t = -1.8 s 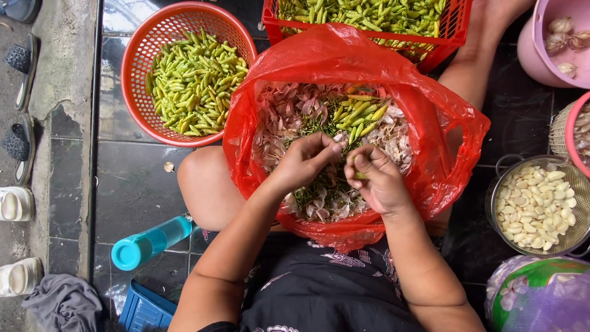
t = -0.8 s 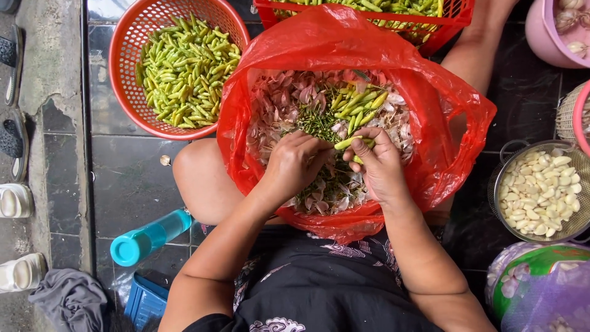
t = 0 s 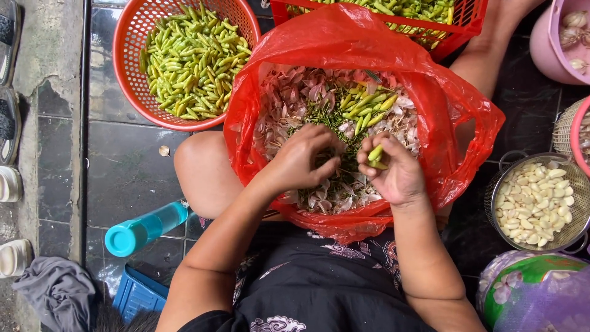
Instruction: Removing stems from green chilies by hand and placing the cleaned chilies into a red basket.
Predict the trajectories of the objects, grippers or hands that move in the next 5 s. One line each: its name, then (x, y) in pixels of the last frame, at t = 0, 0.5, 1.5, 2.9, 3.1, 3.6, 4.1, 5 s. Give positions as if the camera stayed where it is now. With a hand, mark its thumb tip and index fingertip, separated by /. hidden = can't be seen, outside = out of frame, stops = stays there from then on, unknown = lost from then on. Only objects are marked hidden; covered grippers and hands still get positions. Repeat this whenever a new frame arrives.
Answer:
handful of green chilies: (376, 158) (387, 157) (357, 161) (366, 173) (380, 163) (385, 157) (367, 165) (379, 162)
left hand: (336, 159)/(337, 152) (376, 87)/(377, 79) (333, 152)/(331, 156) (332, 159)/(328, 157) (344, 145)/(341, 140) (359, 97)/(350, 94) (342, 154)/(339, 155) (346, 88)/(343, 83)
right hand: (385, 138)/(378, 142) (394, 142)/(390, 138) (341, 163)/(343, 156) (363, 170)/(352, 153) (384, 154)/(369, 140) (393, 139)/(382, 136) (367, 144)/(361, 144) (384, 146)/(377, 145)

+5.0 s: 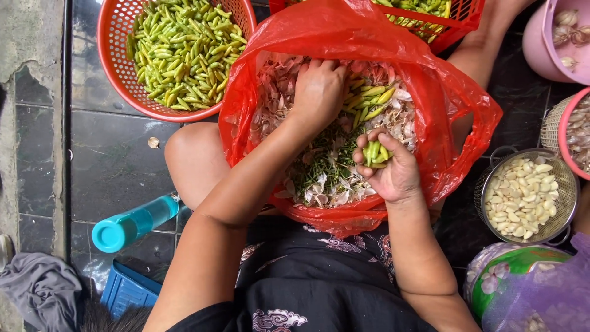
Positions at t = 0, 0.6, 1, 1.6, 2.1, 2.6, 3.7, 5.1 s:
handful of green chilies: (375, 154) (372, 155) (360, 160) (353, 163) (381, 151) (377, 148) (370, 164) (363, 157)
left hand: (341, 79)/(338, 73) (338, 91)/(334, 90) (333, 155)/(328, 152) (340, 157)/(338, 162) (345, 103)/(346, 105) (357, 92)/(351, 85) (337, 145)/(335, 154) (333, 140)/(329, 145)
right hand: (381, 138)/(374, 137) (376, 137)/(368, 135) (357, 142)/(353, 140) (356, 141)/(346, 151) (392, 131)/(381, 131) (385, 130)/(376, 131) (352, 168)/(358, 160) (355, 140)/(354, 122)

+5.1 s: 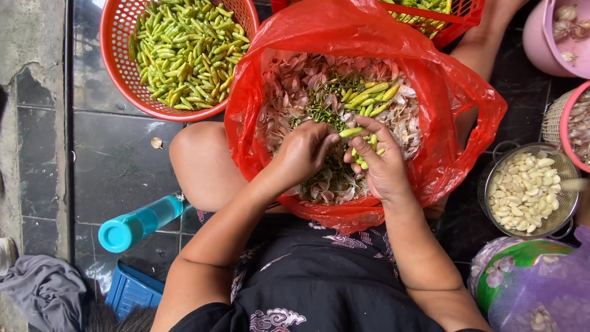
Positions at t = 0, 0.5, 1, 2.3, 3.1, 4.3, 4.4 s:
left hand: (335, 138)/(331, 143) (337, 147)/(337, 147) (348, 153)/(343, 144) (342, 163)/(345, 168) (341, 101)/(341, 90) (356, 131)/(357, 127) (357, 128)/(361, 120)
right hand: (357, 137)/(356, 120) (362, 140)/(361, 137) (364, 138)/(361, 139) (364, 150)/(363, 148) (379, 134)/(373, 132) (357, 149)/(358, 145) (365, 146)/(367, 141)

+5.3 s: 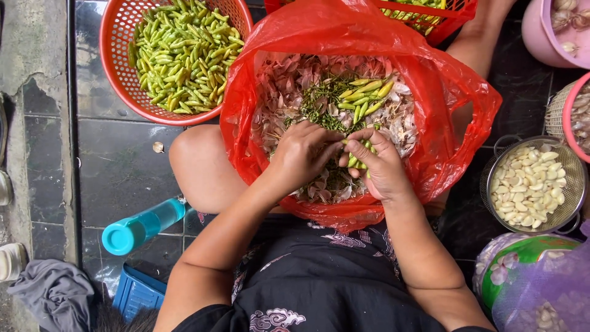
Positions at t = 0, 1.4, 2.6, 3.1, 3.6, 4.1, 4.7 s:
handful of green chilies: (360, 156) (393, 148) (357, 155) (384, 155) (391, 152) (365, 154) (368, 164)
left hand: (340, 147)/(336, 141) (354, 106)/(355, 106) (335, 143)/(331, 147) (338, 112)/(342, 105) (342, 111)/(343, 101) (361, 117)/(360, 109) (365, 68)/(355, 78)
right hand: (352, 142)/(350, 140) (405, 128)/(394, 122) (339, 156)/(346, 146) (384, 144)/(374, 128) (389, 140)/(385, 126) (377, 121)/(356, 127) (349, 173)/(353, 167)

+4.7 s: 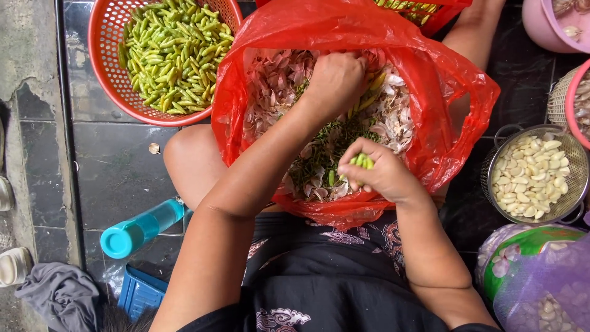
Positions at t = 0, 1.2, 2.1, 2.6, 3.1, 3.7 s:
handful of green chilies: (361, 162) (348, 176) (347, 165) (364, 175) (377, 162) (363, 161)
green chili: (331, 178) (313, 133) (331, 159) hidden hidden hidden
left hand: (358, 65)/(347, 76) (310, 122)/(305, 124) (328, 152)/(322, 157) (324, 146)/(318, 146) (344, 101)/(334, 96) (334, 142)/(337, 144)
right hand: (342, 172)/(346, 166) (338, 177)/(334, 174) (327, 163)/(330, 161) (354, 167)/(349, 168) (374, 145)/(363, 138) (354, 150)/(351, 142)

